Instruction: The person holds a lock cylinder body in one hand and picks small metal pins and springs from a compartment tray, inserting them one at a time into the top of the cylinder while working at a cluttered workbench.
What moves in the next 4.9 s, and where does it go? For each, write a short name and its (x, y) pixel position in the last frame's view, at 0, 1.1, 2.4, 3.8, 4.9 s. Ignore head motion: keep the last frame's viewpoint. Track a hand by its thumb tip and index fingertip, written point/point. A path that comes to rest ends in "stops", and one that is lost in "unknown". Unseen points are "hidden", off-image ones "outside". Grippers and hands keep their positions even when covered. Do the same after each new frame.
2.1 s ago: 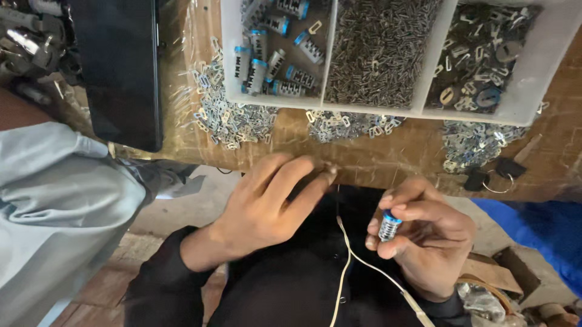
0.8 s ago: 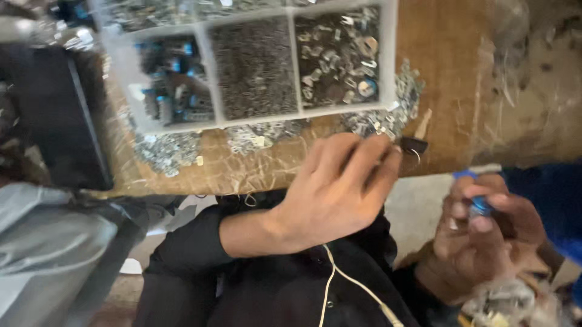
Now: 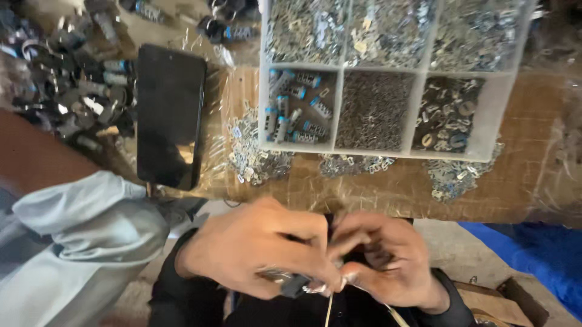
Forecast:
grey lock cylinder with blue cap: hidden (437, 97) (422, 124) (430, 113) (426, 118)
left hand: (330, 276)/(363, 253) (351, 122)/(371, 93) (406, 129)/(393, 126) (394, 117)/(411, 97) (396, 128)/(396, 109)
right hand: (350, 259)/(347, 226) (446, 100)/(439, 75) (420, 137)/(428, 113) (423, 132)/(443, 91) (423, 135)/(442, 101)

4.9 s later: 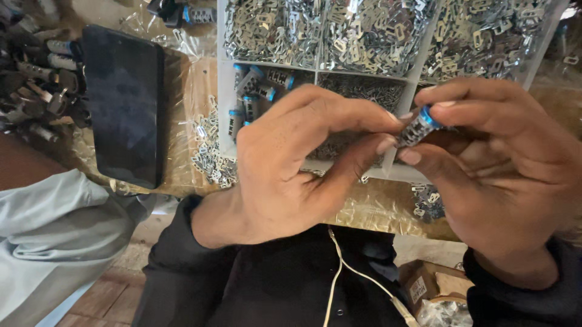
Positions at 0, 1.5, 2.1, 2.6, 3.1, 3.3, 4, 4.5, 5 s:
grey lock cylinder with blue cap: (417, 128) (415, 149) (427, 234) (433, 275) (418, 265) (454, 267) (494, 258) (372, 254) (379, 272)
left hand: (378, 141)/(378, 123) (389, 154)/(383, 136) (360, 172)/(362, 153) (550, 172)/(577, 152) unknown
right hand: (413, 146)/(438, 111) (410, 157)/(432, 133) (372, 183)/(385, 170) (417, 286)/(454, 276) (406, 277)/(436, 268) (441, 280)/(477, 275) (472, 267)/(532, 255) (372, 268)/(386, 247) (368, 286)/(392, 261)

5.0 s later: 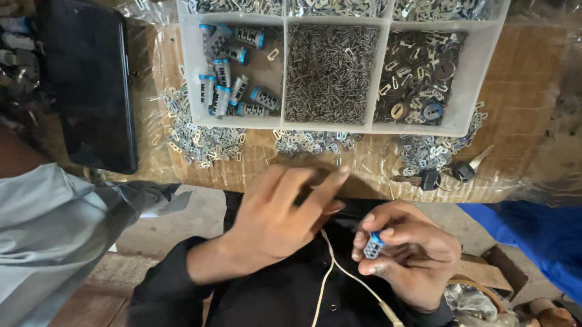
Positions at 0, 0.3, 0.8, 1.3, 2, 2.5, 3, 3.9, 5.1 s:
grey lock cylinder with blue cap: (374, 245) (369, 246) (357, 228) (343, 221) (405, 251) (379, 241) (346, 222) (368, 243) (333, 241)
left hand: (333, 199)/(340, 165) (335, 202)/(342, 172) (329, 226)/(337, 215) (331, 241)/(343, 225) (379, 200)/(393, 160) (337, 225)/(346, 213) (331, 232)/(335, 226) (335, 205)/(341, 185) (241, 206)/(250, 195)
right hand: (364, 262)/(385, 232) (361, 259)/(381, 233) (353, 248)/(367, 215) (339, 244)/(347, 216) (393, 268)/(413, 241) (369, 259)/(389, 226) (340, 246)/(351, 213) (360, 259)/(374, 231) (332, 255)/(337, 228)

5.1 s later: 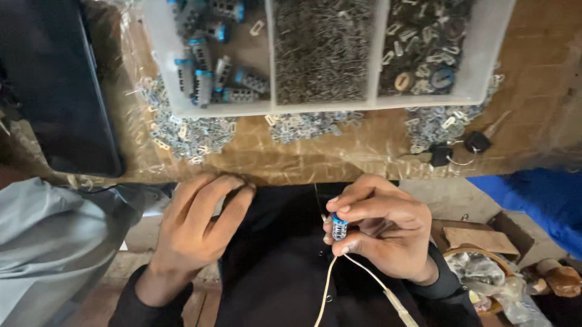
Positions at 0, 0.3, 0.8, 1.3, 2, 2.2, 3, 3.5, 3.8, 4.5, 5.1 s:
grey lock cylinder with blue cap: (339, 227) (346, 222) (349, 211) (341, 202) (369, 217) (352, 210) (327, 215) (345, 208) (332, 211) (500, 213) hidden
pair of black-headed keys on a ring: (460, 149) (460, 149) (460, 149) (460, 149) (460, 149) (460, 149) (460, 149) (460, 149) (460, 149) (469, 144) (305, 238)
left hand: (239, 199)/(248, 186) (233, 178)/(244, 165) (328, 222)/(329, 219) (327, 227)/(329, 215) (314, 207)/(322, 194) (340, 234)/(334, 229) (257, 191)/(258, 176) (331, 227)/(340, 219) (323, 225)/(328, 223) (422, 168)/(442, 146) (299, 250)/(295, 242)
right hand: (339, 242)/(343, 213) (345, 238)/(351, 209) (345, 229)/(353, 195) (337, 227)/(342, 193) (365, 234)/(376, 204) (351, 229)/(357, 199) (331, 228)/(330, 196) (343, 228)/(347, 197) (337, 230)/(336, 197) (490, 223)/(502, 209) (332, 225)/(330, 197)

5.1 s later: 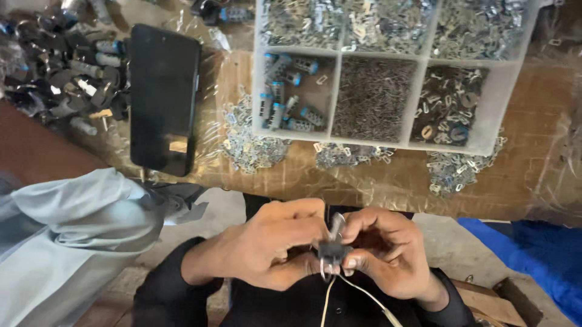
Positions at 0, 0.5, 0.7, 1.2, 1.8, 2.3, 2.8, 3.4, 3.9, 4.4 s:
grey lock cylinder with blue cap: hidden hidden hidden hidden (438, 76) (430, 99) (422, 107) (412, 118) stops
left hand: (325, 263)/(324, 255) (298, 120)/(310, 106) (305, 108)/(323, 97) (281, 127)/(304, 99) (350, 119)/(361, 98) (368, 114)/(387, 89) (384, 111)/(406, 87) (396, 107)/(390, 93) (392, 122)/(384, 112) (392, 123)/(371, 109)
right hand: (351, 250)/(351, 225) (428, 150)/(455, 114) (396, 99)/(396, 66) (407, 108)/(400, 87) (446, 89)/(449, 53) (439, 103)/(447, 89) (415, 122)/(434, 87) (414, 129)/(432, 104) (405, 133)/(420, 112) (407, 134)/(425, 110)

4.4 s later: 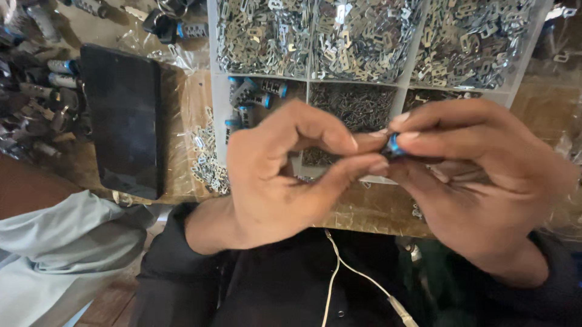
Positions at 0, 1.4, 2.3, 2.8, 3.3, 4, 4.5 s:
grey lock cylinder with blue cap: (393, 146) (397, 146) (405, 125) (390, 142) (405, 130) (399, 153) (404, 129)
left hand: (370, 154)/(346, 141) (376, 153)/(350, 140) (361, 128)/(363, 114) (376, 152)/(364, 136) (365, 139)/(370, 121) (377, 161)/(364, 147) (368, 131)/(373, 115)
right hand: (389, 161)/(408, 138) (390, 159)/(412, 134) (399, 148)/(422, 110) (393, 154)/(407, 131) (400, 149)/(425, 112) (382, 158)/(417, 143) (393, 149)/(427, 111)

